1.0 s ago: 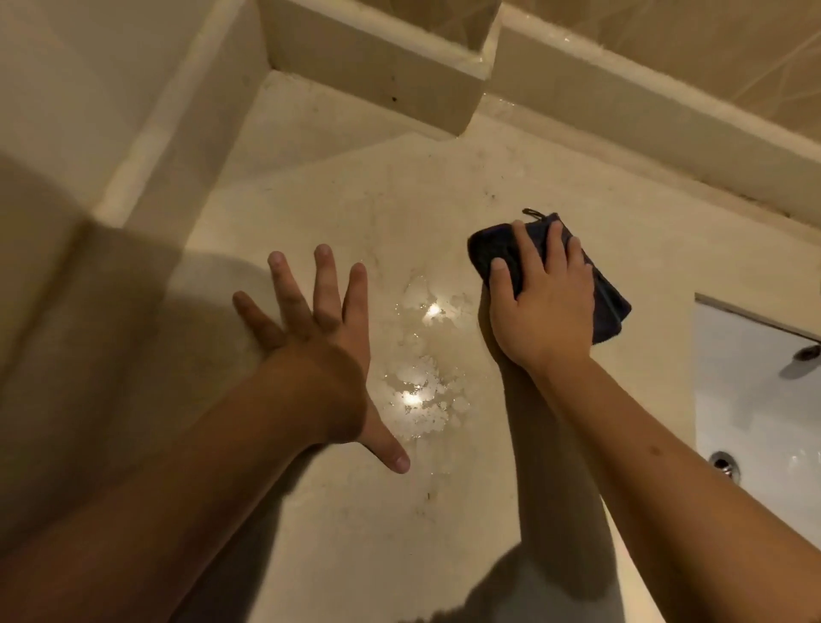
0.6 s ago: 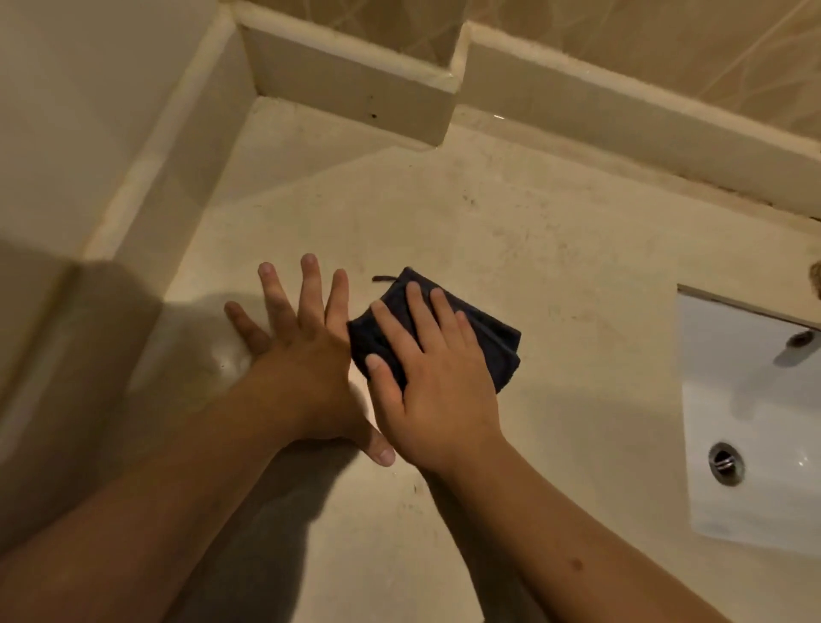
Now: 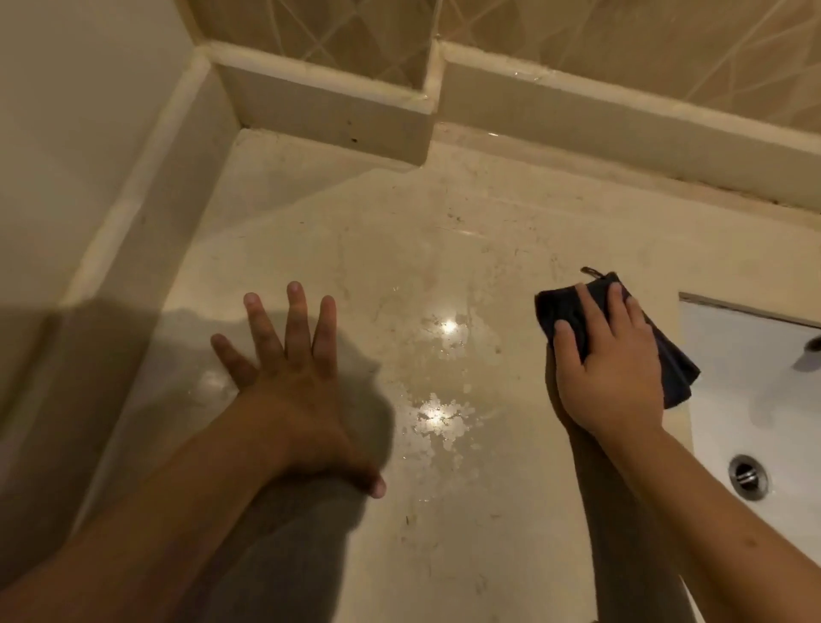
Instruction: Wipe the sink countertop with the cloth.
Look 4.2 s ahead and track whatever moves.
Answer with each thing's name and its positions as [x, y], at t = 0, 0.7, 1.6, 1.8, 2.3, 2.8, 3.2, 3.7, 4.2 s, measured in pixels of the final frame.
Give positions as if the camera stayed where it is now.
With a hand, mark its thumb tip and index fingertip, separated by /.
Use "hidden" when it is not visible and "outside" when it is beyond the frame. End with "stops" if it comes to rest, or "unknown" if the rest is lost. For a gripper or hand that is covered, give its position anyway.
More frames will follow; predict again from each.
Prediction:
dark navy cloth: [616, 337] [435, 351] [391, 433] [479, 406] [618, 376] [403, 536] [613, 500] [481, 582] [629, 567]
right hand: [567, 321]/[585, 287] [390, 363]/[393, 320] [346, 446]/[353, 401] [438, 407]/[449, 367] [625, 366]/[631, 328] [353, 553]/[357, 505] [575, 495]/[581, 456] [478, 577]/[471, 522] [592, 575]/[584, 529]

